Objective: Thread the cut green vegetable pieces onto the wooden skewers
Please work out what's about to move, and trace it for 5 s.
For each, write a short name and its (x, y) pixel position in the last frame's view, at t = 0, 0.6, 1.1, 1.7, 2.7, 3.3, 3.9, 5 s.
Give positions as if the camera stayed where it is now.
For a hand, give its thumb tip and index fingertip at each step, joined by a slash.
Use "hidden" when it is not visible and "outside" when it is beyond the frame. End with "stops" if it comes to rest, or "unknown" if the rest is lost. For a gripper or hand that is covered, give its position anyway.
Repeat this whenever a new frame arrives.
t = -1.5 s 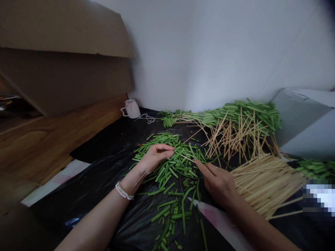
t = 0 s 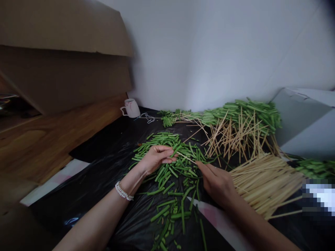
wooden skewer: (189, 160) (190, 161) (191, 160) (195, 154) (193, 156) (191, 159) stops
cut green vegetable piece: (174, 152) (176, 151) (177, 152) (186, 148) (183, 151) (180, 153) stops
cut green vegetable piece: hidden hidden hidden hidden (168, 147) (171, 149) (172, 149) (176, 153)
left hand: (176, 151)/(175, 152) (175, 153)/(175, 152) (178, 154)/(179, 156) (187, 172)/(190, 163) (170, 145)/(167, 142) (171, 148)/(172, 144) (172, 150)/(173, 146) (176, 153)/(175, 154)
right hand: (207, 172)/(196, 163) (206, 172)/(196, 162) (207, 172)/(196, 161) (209, 165)/(203, 157) (207, 167)/(199, 159) (206, 169)/(198, 161) stops

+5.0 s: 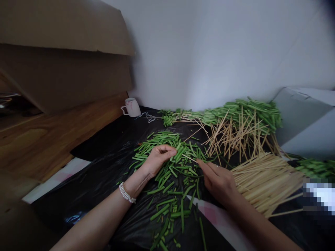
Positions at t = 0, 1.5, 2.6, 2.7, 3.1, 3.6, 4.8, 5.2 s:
cut green vegetable piece: (181, 154) (190, 162) (189, 163) (189, 163) (188, 162) (188, 162) (194, 156) (192, 157)
cut green vegetable piece: hidden (176, 151) (182, 156) (182, 156) (184, 157) (183, 158) hidden hidden
left hand: (177, 151)/(175, 152) (180, 157)/(177, 156) (183, 159)/(181, 159) (183, 159)/(182, 158) (185, 159)/(188, 162) (185, 158)/(190, 170) (169, 158)/(170, 155) (169, 149)/(172, 146)

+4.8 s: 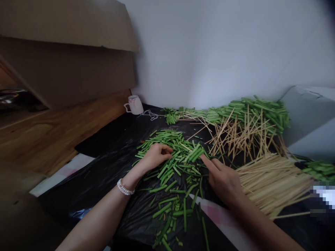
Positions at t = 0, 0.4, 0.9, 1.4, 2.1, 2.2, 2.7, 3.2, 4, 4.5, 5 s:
wooden skewer: (194, 152) (192, 153) (192, 154) (192, 155) (191, 157) (190, 157) (191, 157) (190, 158) (197, 151) (195, 153) (192, 154)
cut green vegetable piece: (198, 155) (196, 156) (195, 156) (195, 157) (194, 159) (194, 159) (194, 159) (193, 160) (200, 153) (198, 155) (195, 156)
cut green vegetable piece: hidden (173, 146) (175, 151) (175, 147) (177, 150) (178, 150) (177, 150) (184, 158) hidden hidden hidden
left hand: (172, 156)/(173, 153) (173, 147)/(175, 144) (177, 149)/(179, 149) (175, 148)/(176, 146) (179, 151)/(177, 150) (179, 151)/(178, 150) (178, 149)/(178, 148) (184, 155)/(182, 155) (187, 161)/(186, 160) (186, 167)/(186, 165) (175, 145)/(177, 144)
right hand: (213, 167)/(201, 156) (212, 168)/(200, 157) (212, 168)/(199, 158) (211, 169)/(199, 158) (209, 171)/(198, 160) (209, 171)/(198, 160) (208, 170)/(198, 160) (208, 172)/(197, 161) (212, 165)/(203, 155) (210, 165)/(202, 156) (208, 168)/(199, 158)

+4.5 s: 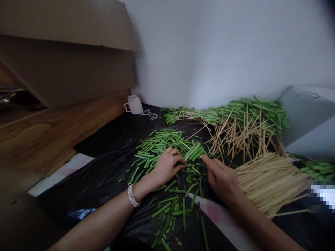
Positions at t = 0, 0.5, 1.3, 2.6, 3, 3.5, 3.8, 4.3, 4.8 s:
wooden skewer: (195, 152) (191, 154) (192, 155) (191, 156) (189, 158) (191, 155) stops
cut green vegetable piece: (198, 154) (195, 156) stops
cut green vegetable piece: hidden (174, 145) (175, 147) (178, 148) (182, 154) hidden hidden hidden hidden
left hand: (185, 166)/(186, 164) (175, 144)/(176, 144) (177, 146)/(177, 146) (178, 148)/(177, 148) (182, 153)/(180, 152) (178, 149)/(178, 151) (170, 155)/(165, 157) (166, 167)/(165, 164) (174, 149)/(173, 147)
right hand: (210, 165)/(201, 155) (208, 167)/(199, 158) stops

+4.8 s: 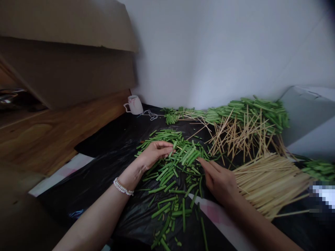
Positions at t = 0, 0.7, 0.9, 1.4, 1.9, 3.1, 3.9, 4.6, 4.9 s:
left hand: (174, 149)/(173, 147) (174, 149)/(173, 147) (175, 149)/(174, 148) (177, 149)/(175, 149) (177, 151)/(175, 151) (179, 153)/(178, 153) (170, 164)/(166, 164) (173, 147)/(172, 148) (173, 148)/(174, 147)

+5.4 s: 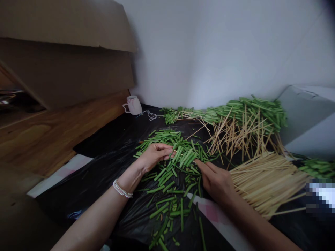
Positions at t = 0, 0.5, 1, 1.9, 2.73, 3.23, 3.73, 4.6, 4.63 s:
wooden skewer: (187, 158) (186, 158) (190, 153) (214, 133) hidden hidden hidden hidden hidden
cut green vegetable piece: (191, 160) (190, 160) (185, 151) hidden hidden hidden hidden hidden hidden
left hand: (174, 150)/(174, 150) (176, 153)/(174, 152) (173, 148)/(171, 147) (171, 143)/(174, 142) (173, 146)/(176, 145) (173, 146)/(176, 145) stops
right hand: (205, 170)/(195, 161) (205, 171)/(194, 161) (209, 166)/(199, 156) (221, 147)/(215, 149) (223, 159)/(214, 150) unknown

